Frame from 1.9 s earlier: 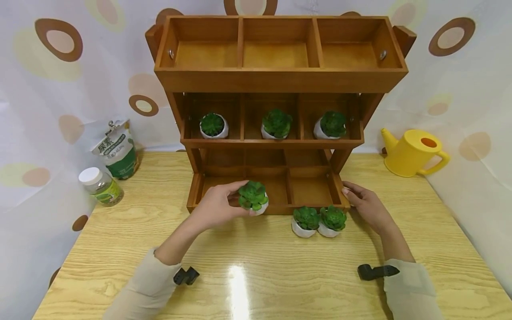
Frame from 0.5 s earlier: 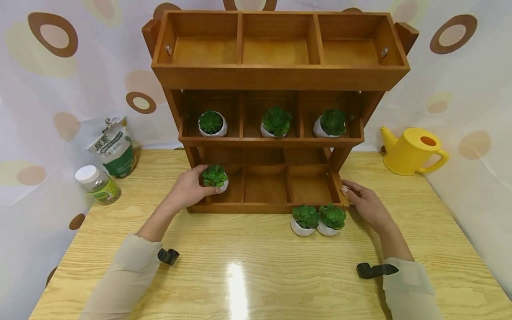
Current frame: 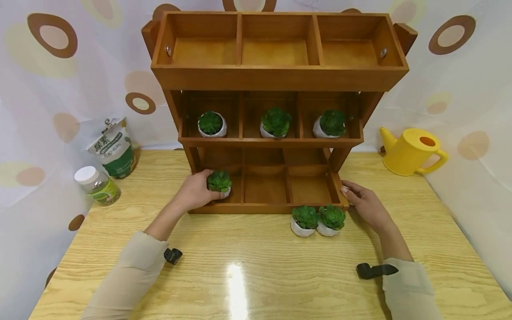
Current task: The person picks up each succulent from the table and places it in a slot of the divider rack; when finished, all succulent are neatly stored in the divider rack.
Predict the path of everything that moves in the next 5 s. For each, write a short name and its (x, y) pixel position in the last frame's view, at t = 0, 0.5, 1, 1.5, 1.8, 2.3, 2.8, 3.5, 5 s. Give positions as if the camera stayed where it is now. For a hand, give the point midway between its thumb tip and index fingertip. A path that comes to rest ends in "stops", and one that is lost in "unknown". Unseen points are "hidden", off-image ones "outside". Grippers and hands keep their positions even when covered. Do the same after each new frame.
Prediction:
left hand: (227, 183) (227, 184) (226, 179) (225, 170) (228, 174) (248, 195) (270, 213) (284, 219) (302, 219)

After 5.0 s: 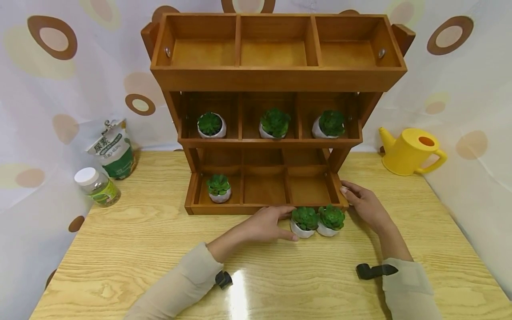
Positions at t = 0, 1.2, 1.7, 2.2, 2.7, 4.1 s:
green succulent in white pot: (304, 222) (309, 226) (303, 226) (290, 211) (273, 196) (270, 186)
left hand: (302, 219) (313, 222) (308, 220) (295, 208) (278, 192) (276, 182)

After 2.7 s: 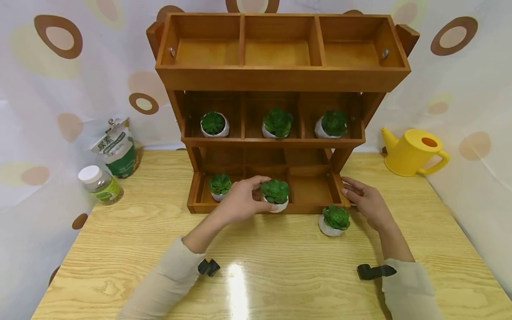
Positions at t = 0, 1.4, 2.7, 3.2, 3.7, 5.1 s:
green succulent in white pot: (275, 196) (272, 185) stops
left hand: (280, 192) (278, 181) (291, 176) (317, 216) (329, 217) (344, 221)

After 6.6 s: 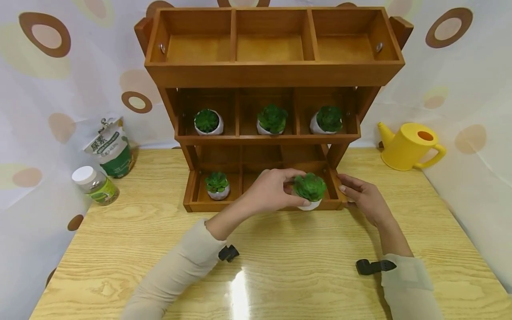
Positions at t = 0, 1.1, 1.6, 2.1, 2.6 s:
green succulent in white pot: (309, 191) (302, 174) (310, 175) (314, 181) (318, 182)
left hand: (312, 188) (306, 170) (313, 172) (317, 176) (321, 178)

